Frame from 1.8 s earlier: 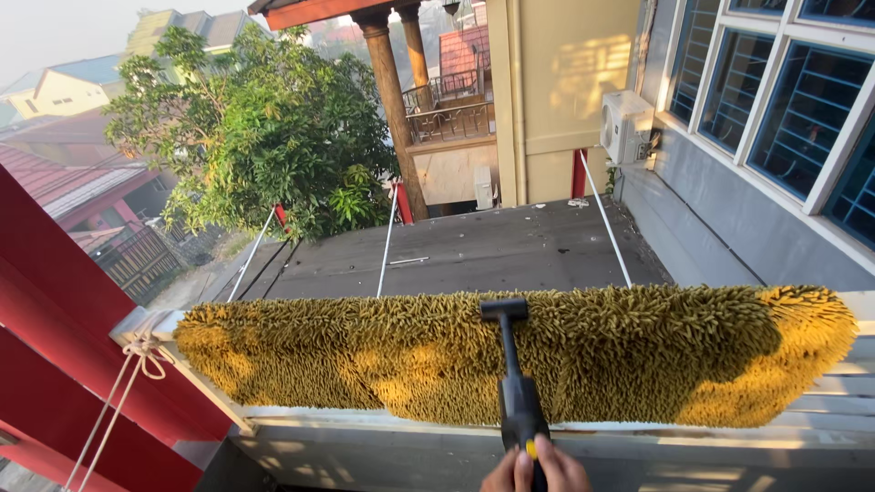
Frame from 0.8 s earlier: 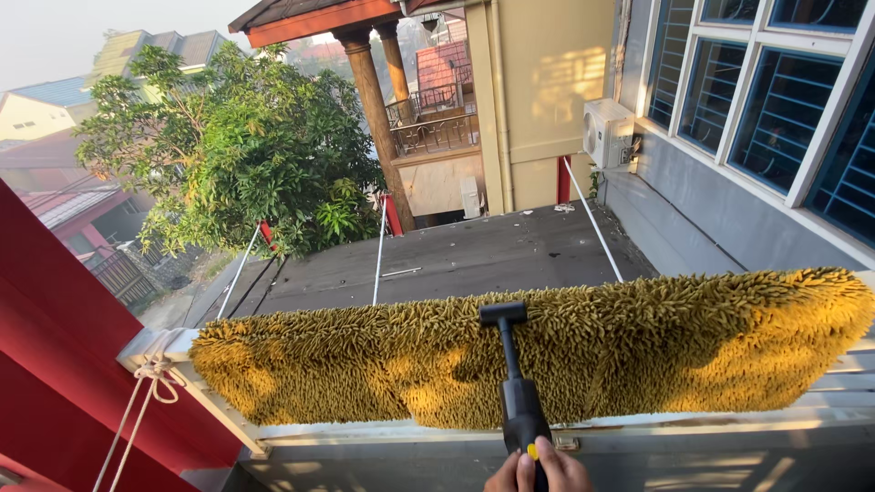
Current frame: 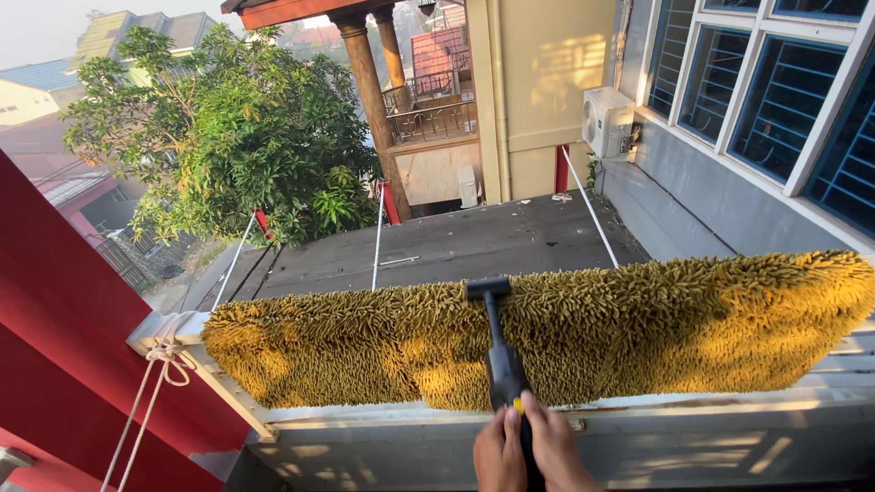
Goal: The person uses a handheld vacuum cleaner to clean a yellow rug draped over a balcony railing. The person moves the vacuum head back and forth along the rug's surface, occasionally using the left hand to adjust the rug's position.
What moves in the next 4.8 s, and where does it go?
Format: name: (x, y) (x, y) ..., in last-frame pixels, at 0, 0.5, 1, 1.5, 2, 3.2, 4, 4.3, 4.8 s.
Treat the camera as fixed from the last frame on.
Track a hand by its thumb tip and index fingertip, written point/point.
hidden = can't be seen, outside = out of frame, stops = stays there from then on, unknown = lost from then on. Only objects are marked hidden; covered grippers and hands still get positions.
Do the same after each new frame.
black handheld vacuum cleaner: (507, 372) (504, 386) (502, 392) (499, 385) (485, 388) (441, 369) (410, 381) (400, 394) (400, 390)
left hand: (511, 412)/(512, 408) (512, 427)/(511, 415) (516, 434)/(509, 426) (516, 423)/(512, 418) (500, 427)/(498, 423) (448, 402)/(452, 413) (407, 417)/(416, 426) (400, 427)/(408, 428) (398, 433)/(405, 429)
right hand: (529, 398)/(517, 413) (528, 416)/(515, 431) (527, 416)/(516, 432) (521, 405)/(512, 426) (506, 406)/(499, 428) (467, 388)/(456, 406) (432, 400)/(427, 419) (423, 412)/(414, 430) (419, 413)/(415, 429)

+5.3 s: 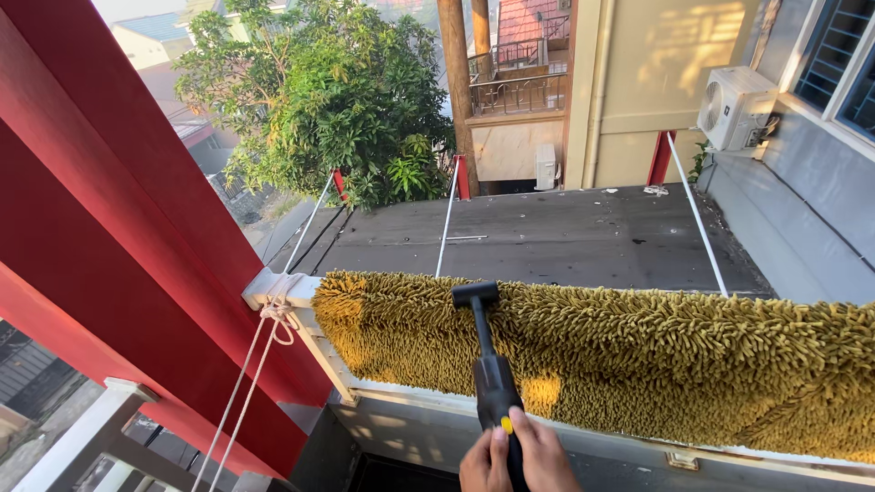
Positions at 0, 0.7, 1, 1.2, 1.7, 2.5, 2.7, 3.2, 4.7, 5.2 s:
black handheld vacuum cleaner: (495, 381) (473, 363) (458, 360) (445, 371) (434, 379) (410, 367) (404, 371) (389, 360) (369, 353) (345, 366)
left hand: (499, 429)/(503, 431) (477, 398)/(483, 412) (457, 396)/(466, 406) (444, 410)/(454, 417) (428, 418)/(436, 425) (402, 402)/(411, 414) (393, 408)/(405, 416) (380, 393)/(391, 406) (362, 383)/(375, 394) (334, 397)/(349, 398)
right hand: (516, 409)/(504, 429) (497, 387)/(482, 402) (478, 379)/(465, 396) (468, 396)/(456, 411) (457, 404)/(442, 415) (429, 391)/(416, 408) (422, 392)/(410, 409) (402, 379)/(392, 398) (384, 371)/(375, 392) (361, 388)/(349, 405)

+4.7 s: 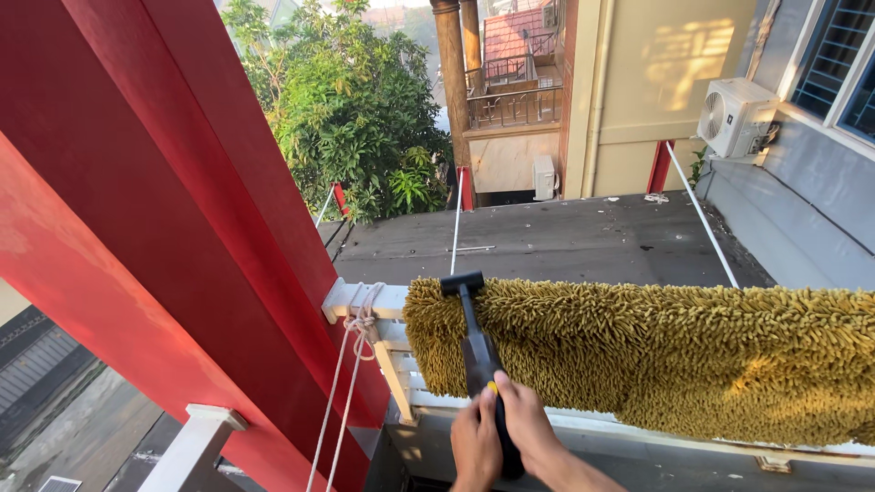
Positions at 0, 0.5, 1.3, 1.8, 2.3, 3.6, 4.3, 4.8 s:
black handheld vacuum cleaner: (483, 361) (461, 376) (438, 358) (436, 368) (453, 378) (483, 374) (497, 361) (511, 359)
left hand: (487, 392)/(492, 404) (464, 409)/(469, 409) (437, 389)/(439, 404) (426, 396)/(431, 410) (440, 398)/(445, 405) (467, 395)/(470, 400) (481, 389)/(482, 391) (497, 389)/(500, 400)
right hand: (502, 379)/(491, 402) (480, 398)/(467, 417) (456, 377)/(445, 400) (456, 400)/(446, 404) (464, 420)/(451, 415) (491, 402)/(482, 404) (500, 396)/(490, 396) (518, 393)/(505, 393)

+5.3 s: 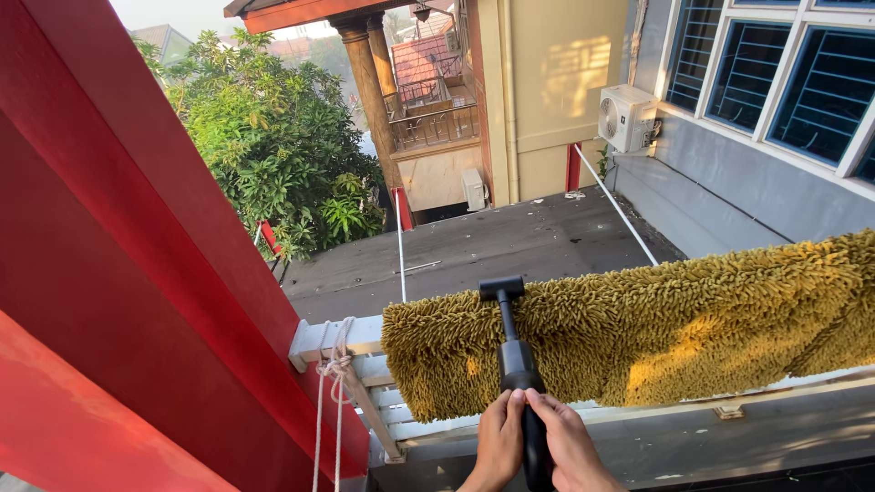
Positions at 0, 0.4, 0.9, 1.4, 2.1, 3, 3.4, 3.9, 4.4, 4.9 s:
black handheld vacuum cleaner: (518, 366) (529, 364) (547, 364) (559, 375) (577, 390) (583, 373) (589, 373) (614, 362) (628, 349) (645, 348)
left hand: (516, 402)/(518, 416) (525, 397)/(531, 408) (550, 395)/(555, 410) (560, 407)/(563, 419) (576, 410)/(580, 420) (587, 403)/(586, 415) (598, 403)/(597, 410) (620, 387)/(617, 400) (636, 377)/(637, 396) (659, 378)/(658, 391)
right hand: (537, 400)/(522, 404) (545, 397)/(532, 403) (566, 396)/(552, 401) (579, 407)/(571, 417) (592, 424)/(583, 432) (598, 400)/(586, 408) (609, 402)/(601, 413) (634, 389)/(624, 403) (646, 366)/(639, 384) (667, 375)/(656, 389)

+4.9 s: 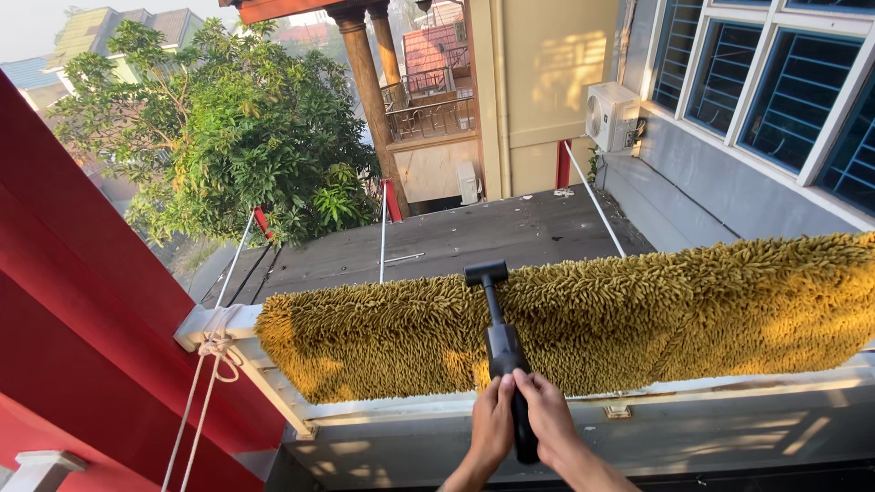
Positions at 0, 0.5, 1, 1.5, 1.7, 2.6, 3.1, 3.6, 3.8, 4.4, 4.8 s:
black handheld vacuum cleaner: (506, 350) (518, 364) (505, 375) (501, 373) (521, 351) (506, 360) (506, 353) (502, 358) (484, 385) (496, 357) (497, 367)
left hand: (507, 379)/(513, 392) (516, 404)/(515, 410) (481, 379)/(479, 402) (448, 341)/(442, 310) (448, 336)/(446, 305) (456, 328)/(445, 317) (462, 322)/(468, 319) (468, 319)/(469, 322) (468, 320)/(469, 322) (473, 316)/(474, 317) (470, 314)/(471, 314)
right hand: (521, 376)/(513, 390) (532, 401)/(522, 409) (503, 408)/(491, 421) (484, 394)/(479, 417) (507, 370)/(499, 391) (492, 371)/(487, 387) (493, 360)/(487, 379) (483, 370)/(480, 386) (464, 403)/(458, 417) (479, 366)/(476, 378) (477, 376)/(473, 391)

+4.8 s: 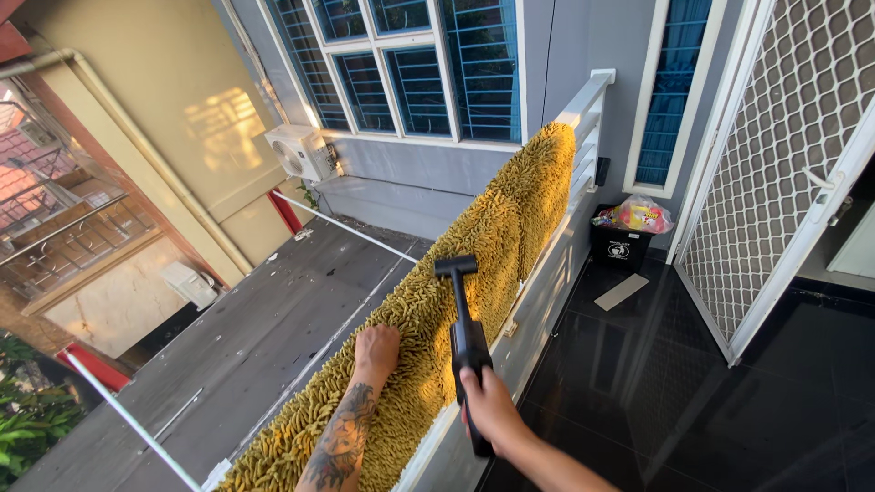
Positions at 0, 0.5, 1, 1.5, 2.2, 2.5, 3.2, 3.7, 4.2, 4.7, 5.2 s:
black handheld vacuum cleaner: (469, 347) (482, 329) (493, 318) (493, 321) (488, 297) (493, 293) (518, 286) (517, 301) (516, 296) (506, 282) (510, 285)
left hand: (386, 345)/(386, 345) (406, 342)/(383, 353) (390, 346)/(383, 350) (383, 341)/(383, 350) (433, 316)/(414, 295) (429, 311)/(422, 288) (409, 321)/(412, 321) (420, 318)/(414, 296) (434, 327)/(419, 295) (437, 324)/(417, 291) (510, 327)/(513, 334)
right hand: (464, 367)/(466, 383) (475, 353)/(480, 369) (493, 336)/(496, 349) (488, 343)/(488, 355) (478, 314)/(481, 332) (485, 314)/(487, 329) (517, 304)/(520, 317) (516, 319)/(518, 333) (516, 313)/(521, 328) (501, 297)/(506, 313) (516, 302)/(521, 314)

